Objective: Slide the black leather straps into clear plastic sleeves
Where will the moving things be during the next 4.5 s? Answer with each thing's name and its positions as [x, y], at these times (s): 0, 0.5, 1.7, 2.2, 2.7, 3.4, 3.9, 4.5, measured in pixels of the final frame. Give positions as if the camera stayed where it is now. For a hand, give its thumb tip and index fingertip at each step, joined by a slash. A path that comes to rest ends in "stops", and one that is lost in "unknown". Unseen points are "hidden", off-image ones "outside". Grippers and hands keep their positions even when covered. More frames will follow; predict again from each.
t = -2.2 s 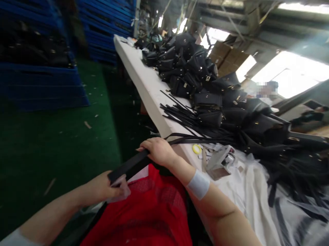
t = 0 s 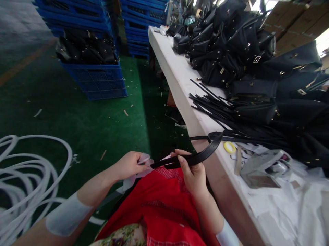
bunch of black leather straps: [213, 145] [213, 147] [206, 148] [195, 143] [197, 139] [225, 156] [209, 156] [197, 143]
clear plastic sleeve: [131, 178] [132, 178] [133, 179] [135, 174] [144, 176] [151, 180] [151, 173] [153, 170]
left hand: [152, 167]/[145, 171] [154, 173]/[149, 174] [156, 170]/[151, 172] [158, 164]/[159, 155] [166, 170]/[161, 178] [169, 182]/[162, 188] [170, 170]/[168, 177] [167, 169]/[164, 157]
right hand: [180, 158]/[175, 152] [181, 160]/[175, 154] [173, 162]/[168, 157] [170, 160]/[168, 162] unknown

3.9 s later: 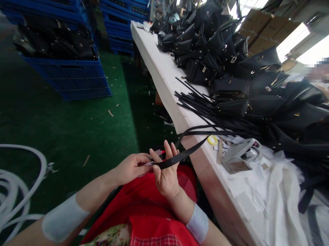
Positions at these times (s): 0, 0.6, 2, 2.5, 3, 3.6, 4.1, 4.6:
bunch of black leather straps: [191, 149] [181, 138] [207, 129] [188, 133] [176, 131] [174, 135] hidden hidden
clear plastic sleeve: [136, 171] [138, 167] hidden hidden [141, 167] [152, 160] hidden hidden
black leather strap: hidden hidden hidden hidden hidden [217, 133] [209, 131] [209, 131]
left hand: [156, 166]/[154, 172] [153, 165]/[150, 154] unknown
right hand: [157, 165]/[154, 151] [160, 154]/[157, 155] [182, 122]/[176, 133] [185, 122]/[185, 128] [164, 128]/[158, 139] [163, 134]/[154, 148] [216, 97]/[193, 121] unknown

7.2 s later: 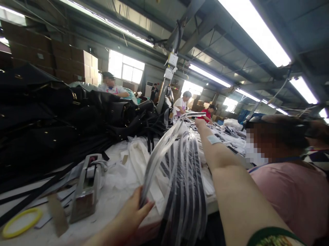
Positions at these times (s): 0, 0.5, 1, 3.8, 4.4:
bunch of black leather straps: hidden [186, 147] [176, 165] hidden hidden
clear plastic sleeve: hidden [186, 147] [176, 165] hidden hidden

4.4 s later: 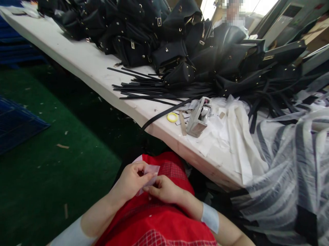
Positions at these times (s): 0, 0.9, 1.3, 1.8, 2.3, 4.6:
clear plastic sleeve: [145, 178] [146, 180] [169, 177] [238, 174] hidden hidden
left hand: [155, 171]/[148, 178] [162, 164]/[156, 167] [184, 166]/[184, 168] [233, 174]/[239, 172] [232, 174]/[239, 175] unknown
right hand: [144, 189]/[145, 196] [159, 180]/[160, 192] [162, 185]/[161, 186] [185, 189]/[182, 185] [183, 189]/[181, 185] [127, 178]/[128, 173]

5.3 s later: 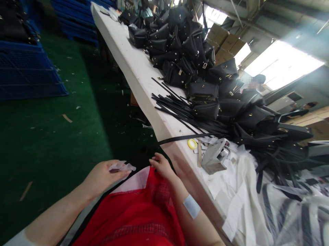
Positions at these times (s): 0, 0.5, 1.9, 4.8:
clear plastic sleeve: [93, 202] hidden hidden [128, 163]
black leather strap: [185, 137] [172, 139] [184, 146] [161, 142]
right hand: [148, 160]/[151, 155] [147, 146]/[136, 153] [173, 152]/[157, 152] [175, 125]/[169, 124]

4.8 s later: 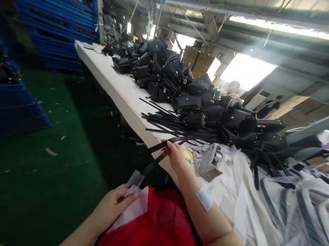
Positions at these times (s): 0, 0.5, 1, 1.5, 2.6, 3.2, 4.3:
clear plastic sleeve: [126, 191] [128, 209] [133, 207] [143, 215] outside outside outside
black leather strap: [157, 161] [167, 160] [172, 159] [175, 159] [165, 144] [145, 155] [166, 166]
black leather strap: [175, 140] [190, 162] [188, 169] [183, 162] [168, 144] [149, 154] [173, 164]
left hand: [139, 194]/[138, 203] [145, 208]/[138, 215] [149, 210]/[148, 214] [152, 211]/[154, 195] [136, 189]/[134, 202] [133, 181]/[132, 196] [145, 218]/[143, 221]
right hand: [167, 142]/[161, 142] [182, 168]/[175, 166] [172, 184]/[164, 185] [168, 180]/[161, 174] [151, 148]/[148, 164] [132, 145]/[132, 163] [151, 165]/[146, 184]

